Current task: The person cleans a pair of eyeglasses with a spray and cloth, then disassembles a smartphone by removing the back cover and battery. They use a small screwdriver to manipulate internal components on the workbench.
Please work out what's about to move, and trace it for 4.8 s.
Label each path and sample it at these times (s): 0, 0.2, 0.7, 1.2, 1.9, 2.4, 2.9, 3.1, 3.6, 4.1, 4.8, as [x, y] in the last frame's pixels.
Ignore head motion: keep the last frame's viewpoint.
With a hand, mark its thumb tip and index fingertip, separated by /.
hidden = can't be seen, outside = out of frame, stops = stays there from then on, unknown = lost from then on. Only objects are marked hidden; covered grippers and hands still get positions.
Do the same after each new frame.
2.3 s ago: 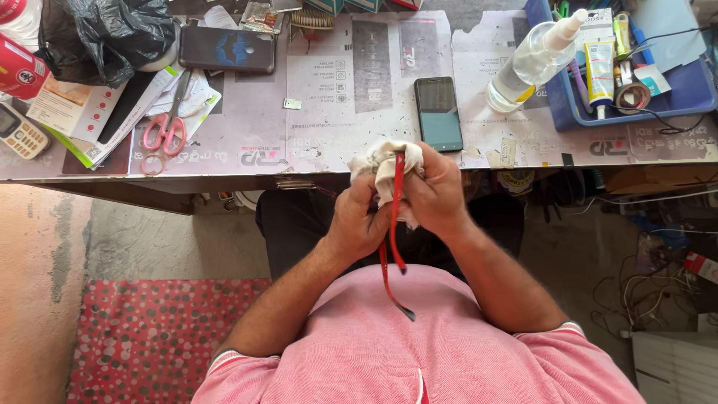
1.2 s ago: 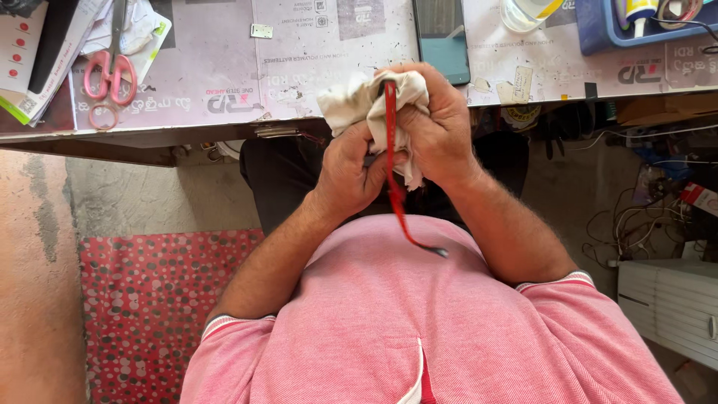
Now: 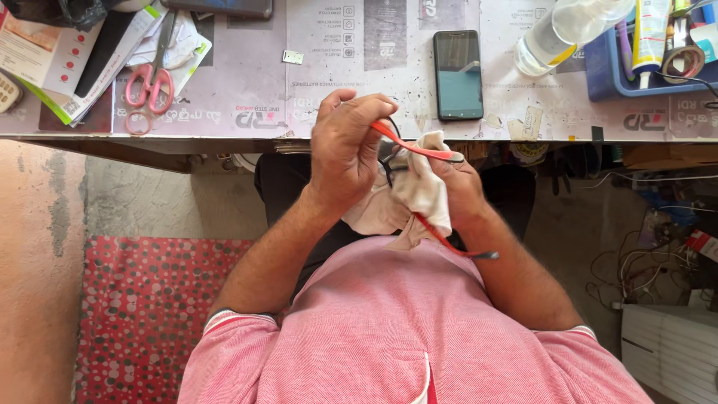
red and black eyeglasses: [395, 174] [409, 181] [362, 183] [356, 154] [379, 181] [374, 176] [379, 177] [377, 159] [382, 156] [389, 158] [401, 156]
white cloth: [406, 193] [395, 209] [396, 194] [431, 182] [396, 188] [395, 202] [397, 220] [428, 163] [431, 159] [397, 183] [393, 177]
left hand: [388, 121]/[388, 108] [397, 134]/[391, 121] [344, 144]/[348, 123] [323, 126]/[326, 107] [372, 128]/[374, 114] [373, 127]/[374, 114] [361, 121]/[362, 110] [350, 108]/[357, 107] [355, 108]/[359, 106] [363, 116]/[367, 111] [390, 134]/[394, 106]
right hand: [429, 159]/[407, 159] [381, 184]/[381, 177] [375, 174]/[374, 155] [422, 145]/[416, 133] [369, 176]/[376, 148] [376, 176]/[376, 153] [380, 187]/[382, 182] [408, 139]/[396, 133] [435, 134]/[426, 120] [383, 179]/[384, 147] [410, 122]/[397, 111]

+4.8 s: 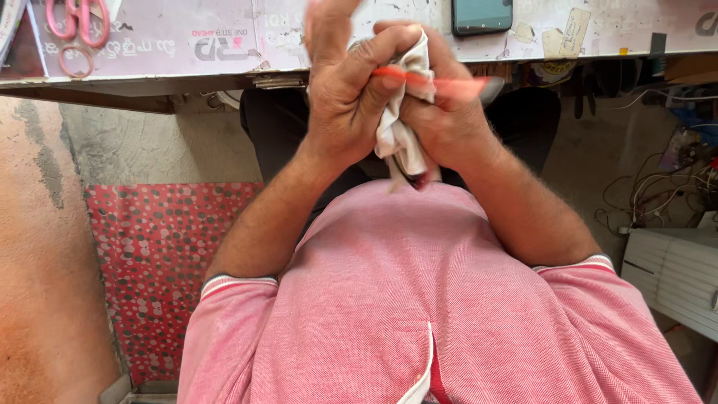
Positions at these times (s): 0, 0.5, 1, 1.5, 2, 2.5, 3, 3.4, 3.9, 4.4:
red and black eyeglasses: [413, 101] [398, 118] [212, 153] [429, 89] [651, 133] hidden hidden hidden hidden hidden
white cloth: [402, 118] [411, 128] outside stops
black smartphone: [482, 16] [482, 16] [482, 16] [482, 16] [482, 16] [482, 16] [482, 16] [482, 16] [482, 16] outside
left hand: [401, 77]/[407, 34] [400, 79]/[406, 36] [152, 39]/[190, 39] [391, 127]/[404, 95] [521, 137]/[505, 99] outside/[532, 374] unknown
right hand: [425, 53]/[410, 36] [385, 98]/[386, 49] outside [496, 6]/[510, 8] outside outside unknown

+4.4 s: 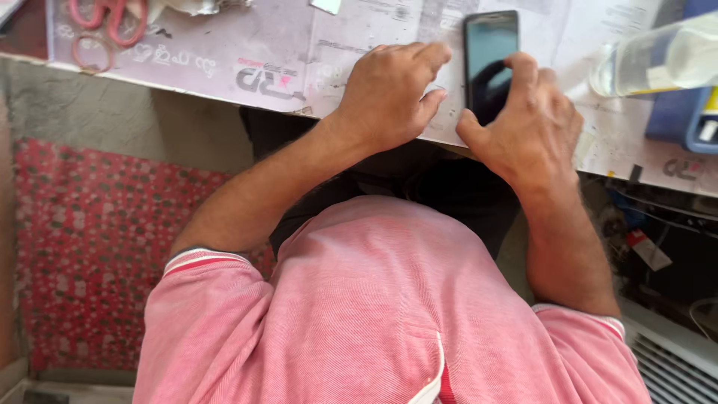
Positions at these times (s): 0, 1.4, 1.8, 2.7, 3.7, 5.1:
black smartphone: [491, 62] [488, 68] [489, 61] [539, 71] [514, 103] [508, 101]
left hand: [444, 91]/[443, 49] [492, 33]/[493, 6] [499, 42]/[495, 4] [526, 54]/outside [498, 79]/[499, 48] [495, 81]/[509, 62]
right hand: [466, 114]/[513, 58] [630, 34]/outside [502, 151]/[527, 84] [553, 58]/[525, 6] [523, 95]/[482, 30] [513, 62]/[481, 44]

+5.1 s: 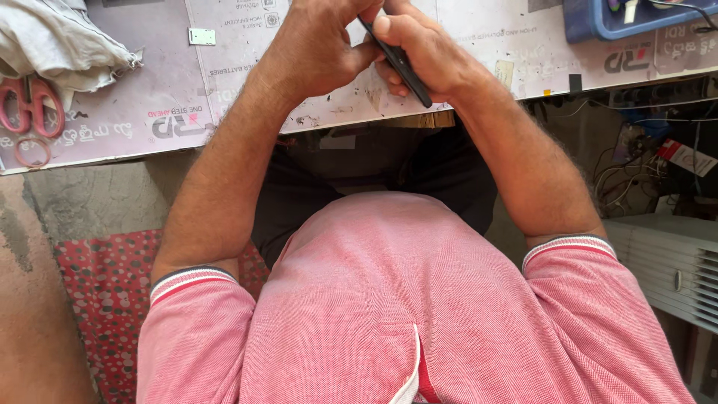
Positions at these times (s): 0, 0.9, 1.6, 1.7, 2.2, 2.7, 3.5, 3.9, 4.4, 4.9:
black smartphone: [396, 58] [401, 57] [401, 44] [398, 45] [401, 57] [402, 65] [402, 34] [402, 31] [401, 40] [389, 61]
left hand: [380, 45]/[377, 23] [380, 48]/outside [399, 93]/outside [399, 91]/outside [398, 87]/[407, 4] [392, 98]/[415, 19] [378, 74]/[391, 32] [373, 68]/[382, 26] [374, 88]/[384, 42] [365, 103]/[385, 68]
right hand: [383, 22]/[360, 17] [412, 37]/outside [397, 108]/outside [398, 109]/outside [417, 68]/[371, 7] [406, 85]/outside [372, 72]/outside [371, 72]/outside [378, 86]/outside [382, 100]/[401, 10]

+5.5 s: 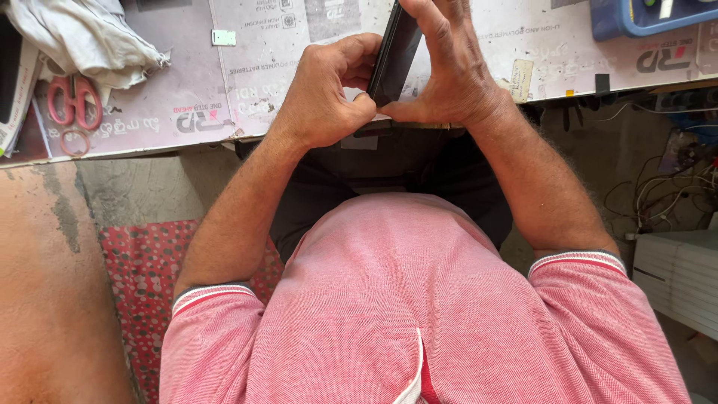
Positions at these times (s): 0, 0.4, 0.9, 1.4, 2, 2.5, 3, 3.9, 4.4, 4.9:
black smartphone: [395, 54] [391, 39] [389, 37] [401, 20] [406, 12] [408, 10] [411, 12] [378, 14] outside outside
phone back cover: hidden hidden hidden hidden hidden hidden [388, 2] [366, 5] outside outside
left hand: [368, 93]/[394, 47] [374, 48]/outside outside [370, 14]/outside [369, 55]/outside [373, 56]/outside [358, 47]/outside [377, 7]/[372, 11] [379, 15]/outside [348, 6]/outside
right hand: [376, 108]/[409, 8] [375, 107]/outside [373, 103]/outside [378, 93]/outside [382, 89]/outside [375, 75]/outside [378, 72]/outside [368, 107]/outside [389, 77]/outside [438, 46]/outside

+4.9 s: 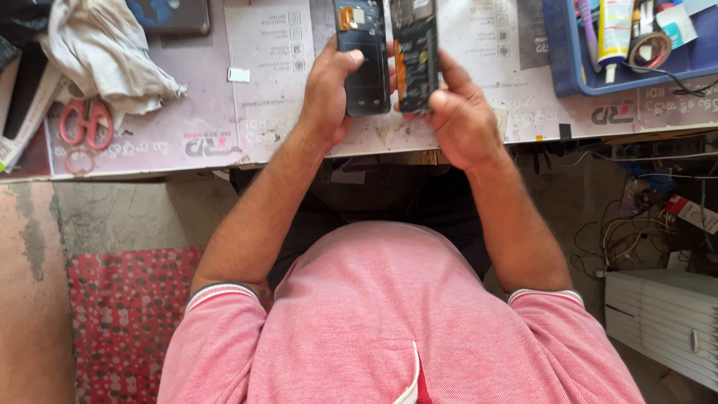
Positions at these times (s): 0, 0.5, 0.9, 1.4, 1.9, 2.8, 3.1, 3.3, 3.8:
black smartphone: [415, 54] [433, 54] [427, 61] [434, 59] [428, 68] [394, 86] [382, 88] [376, 90] [375, 89]
phone back cover: [363, 56] [338, 79] [238, 81] stops
left hand: [356, 61]/[370, 36] [341, 73]/[320, 38] [288, 67]/[268, 46] [250, 75]/[246, 70] [292, 87]/[288, 83] [323, 100]/[318, 74] [375, 127]/[368, 101] [372, 125]/[367, 101] [398, 227]/[387, 222]
right hand: [434, 97]/[421, 41] [458, 78]/[433, 51] [455, 85]/[430, 57] [460, 85]/[435, 54] [454, 85]/[429, 60] [395, 123]/[409, 65] [390, 138]/[406, 83] [390, 137]/[398, 93] [461, 78]/[456, 75]

